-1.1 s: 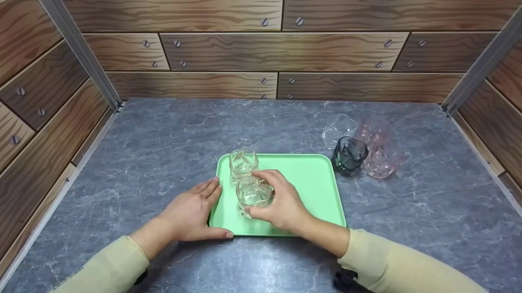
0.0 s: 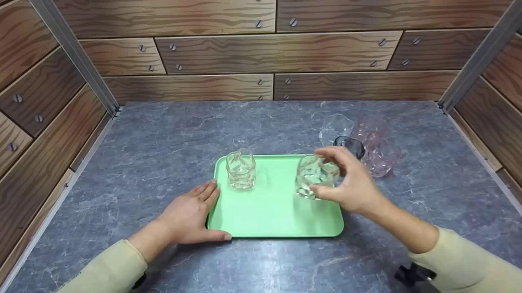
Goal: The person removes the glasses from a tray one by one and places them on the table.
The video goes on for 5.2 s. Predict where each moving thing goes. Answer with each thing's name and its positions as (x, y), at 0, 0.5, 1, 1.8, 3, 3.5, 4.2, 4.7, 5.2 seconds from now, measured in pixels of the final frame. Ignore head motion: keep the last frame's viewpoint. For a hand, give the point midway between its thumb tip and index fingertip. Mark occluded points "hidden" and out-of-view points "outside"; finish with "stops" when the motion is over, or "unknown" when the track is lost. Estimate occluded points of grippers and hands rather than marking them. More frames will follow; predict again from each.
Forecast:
pale pink faceted glass: (316, 177) (346, 175) (359, 178) (361, 186) (359, 191) stops
right hand: (320, 174) (347, 173) (360, 175) (363, 184) (360, 188) (361, 184) (293, 161) (254, 161) (244, 165)

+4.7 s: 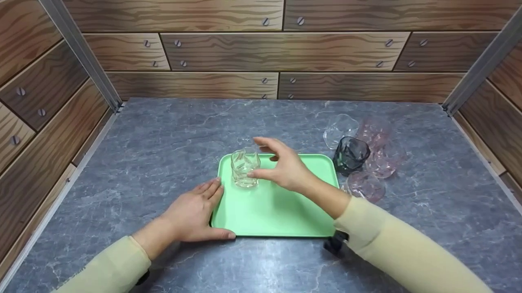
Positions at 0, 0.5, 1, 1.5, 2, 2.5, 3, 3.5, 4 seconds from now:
pale pink faceted glass: (245, 168) (246, 168) (247, 170) (258, 168) (298, 162) (343, 161) (371, 161) (395, 166) (411, 174)
right hand: (259, 160) (249, 163) (249, 167) (260, 166) (300, 160) (345, 158) (373, 157) (396, 158) (411, 166)

